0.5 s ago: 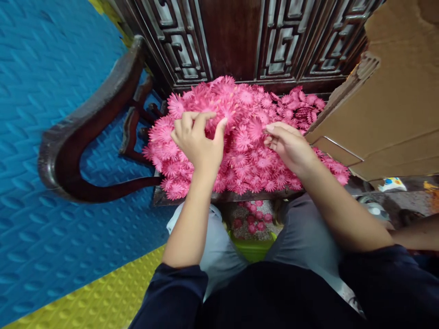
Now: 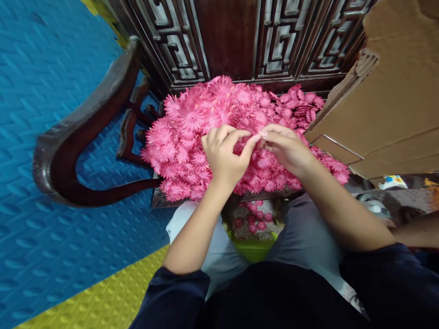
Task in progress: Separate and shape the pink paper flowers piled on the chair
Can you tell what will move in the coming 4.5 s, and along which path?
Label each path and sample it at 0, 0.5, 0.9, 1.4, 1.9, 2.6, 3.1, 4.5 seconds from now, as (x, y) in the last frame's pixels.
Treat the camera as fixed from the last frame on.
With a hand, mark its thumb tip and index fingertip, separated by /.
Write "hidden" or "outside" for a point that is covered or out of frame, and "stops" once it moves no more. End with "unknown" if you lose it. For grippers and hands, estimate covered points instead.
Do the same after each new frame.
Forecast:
pink paper flower stack: (258, 135) (255, 136) (257, 136) (256, 136) (260, 131) (264, 124) (255, 135) (258, 135)
single pink paper flower: hidden hidden hidden hidden (240, 131) (219, 120) hidden hidden
left hand: (260, 138)/(251, 138) (255, 136)/(254, 140) (256, 133)/(250, 142) (255, 132)/(250, 141) (231, 126)/(228, 134) (209, 120)/(211, 126) (254, 137)/(252, 139) (257, 140)/(251, 136)
right hand: (261, 134)/(261, 136) (258, 136)/(259, 139) (261, 135)/(262, 139) (262, 132)/(264, 137) (269, 124)/(270, 130) (268, 125)/(266, 124) (253, 139)/(255, 137) (263, 135)/(262, 137)

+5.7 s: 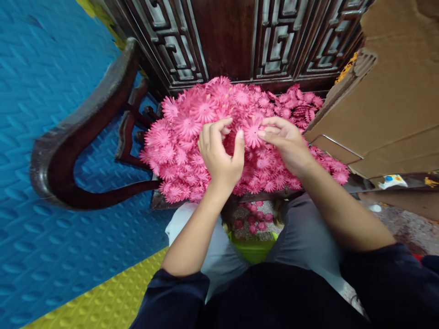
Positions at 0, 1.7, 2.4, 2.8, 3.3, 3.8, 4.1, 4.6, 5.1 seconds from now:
pink paper flower stack: hidden (283, 118) (268, 109) (278, 136) (283, 138) (278, 135) (276, 134) (263, 135) (261, 141)
left hand: (242, 132)/(233, 122) (261, 146)/(263, 143) (256, 137)/(252, 123) (276, 143)/(270, 137) (280, 150)/(274, 145) (278, 145)/(270, 142) (273, 136)/(268, 139) (262, 135)/(260, 147) (261, 139)/(255, 155)
right hand: (257, 133)/(261, 126) (284, 120)/(286, 116) (269, 108)/(267, 106) (277, 135)/(274, 131) (283, 137)/(277, 135) (276, 136)/(276, 132) (269, 136)/(280, 120) (263, 139)/(266, 129) (260, 143)/(262, 139)

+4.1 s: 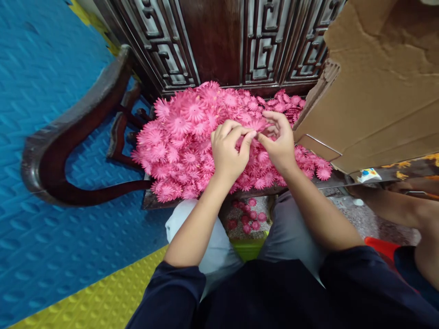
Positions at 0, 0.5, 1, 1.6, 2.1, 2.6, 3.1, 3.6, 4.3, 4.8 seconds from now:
pink paper flower stack: (258, 131) (246, 132) (244, 136) (245, 133) (247, 134) (242, 137) (241, 139) (240, 140) (242, 138) (244, 132)
left hand: (254, 132)/(252, 136) (245, 131)/(244, 142) (243, 134)/(240, 150) (245, 129)/(240, 143) (245, 133)/(243, 137) (239, 133)/(236, 145) (241, 130)/(233, 145) (238, 139)/(233, 146) (240, 136)/(241, 136) (249, 138)/(246, 139)
right hand: (252, 133)/(262, 119) (246, 135)/(250, 127) (243, 138)/(246, 136) (243, 135)/(244, 144) (245, 134)/(244, 137) (243, 137)/(243, 136) (241, 139)/(246, 148) (237, 142)/(243, 151) (244, 138)/(241, 147) (245, 136)/(242, 141)

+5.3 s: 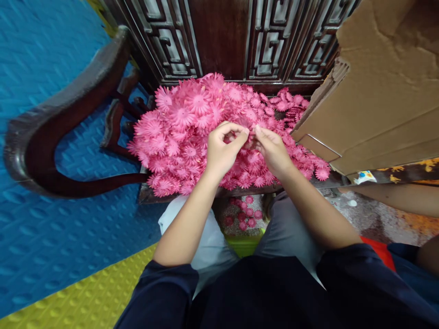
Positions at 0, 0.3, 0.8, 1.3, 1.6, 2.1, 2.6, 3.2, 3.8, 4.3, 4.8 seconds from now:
left hand: (248, 131)/(248, 135) (244, 132)/(246, 134) (240, 125)/(240, 133) (242, 121)/(238, 132) (247, 125)/(245, 131) (245, 127)/(244, 132) (243, 126)/(241, 132) (246, 131)/(243, 136) stops
right hand: (255, 129)/(246, 134) (248, 133)/(247, 136) (254, 126)/(252, 136) (257, 129)/(254, 133) (256, 129)/(255, 131) (255, 131)/(253, 132) (254, 129)/(253, 132) (246, 138)/(251, 135) (249, 136)/(250, 135) (250, 133)/(248, 130) (249, 135)/(244, 133)

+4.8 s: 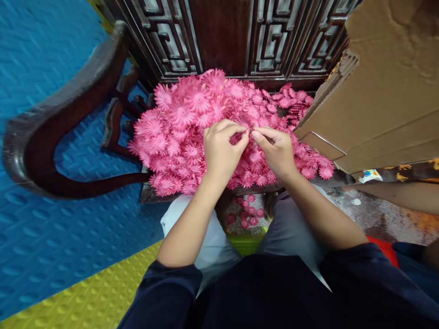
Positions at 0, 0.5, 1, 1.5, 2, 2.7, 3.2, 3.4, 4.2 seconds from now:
pink paper flower stack: (250, 131) (249, 133) (248, 133) (256, 134) (260, 134) (257, 131) stops
left hand: (247, 132)/(249, 134) (243, 136)/(241, 139) (234, 129)/(234, 132) (253, 130)/(250, 129) (259, 135)/(255, 128) (254, 133)/(255, 127) (253, 134)/(256, 126) (255, 132)/(255, 124) (249, 133)/(253, 130)
right hand: (251, 133)/(246, 131) (251, 135)/(244, 133) (254, 131)/(250, 132) (259, 128)/(257, 135) (265, 119)/(263, 137) (260, 125)/(257, 140) (256, 127)/(256, 141) (256, 126)/(259, 143) (256, 132)/(261, 147)

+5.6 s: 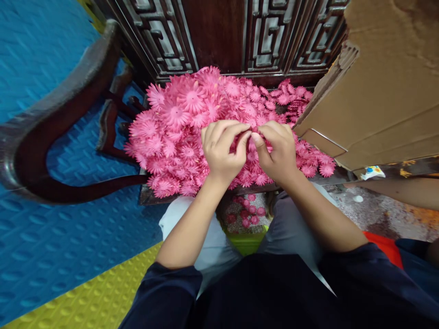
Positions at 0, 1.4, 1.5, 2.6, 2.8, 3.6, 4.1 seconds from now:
left hand: (248, 132)/(249, 130) (250, 131)/(248, 132) (249, 130)/(247, 132) (247, 131)/(243, 132) (249, 130)/(242, 132) (247, 132)/(240, 135) (248, 133)/(241, 136)
right hand: (252, 136)/(252, 140) (253, 136)/(254, 144) (253, 136)/(253, 144) (249, 139)/(247, 137) (249, 139)/(247, 138) (248, 139)/(244, 136) (246, 141)/(242, 138)

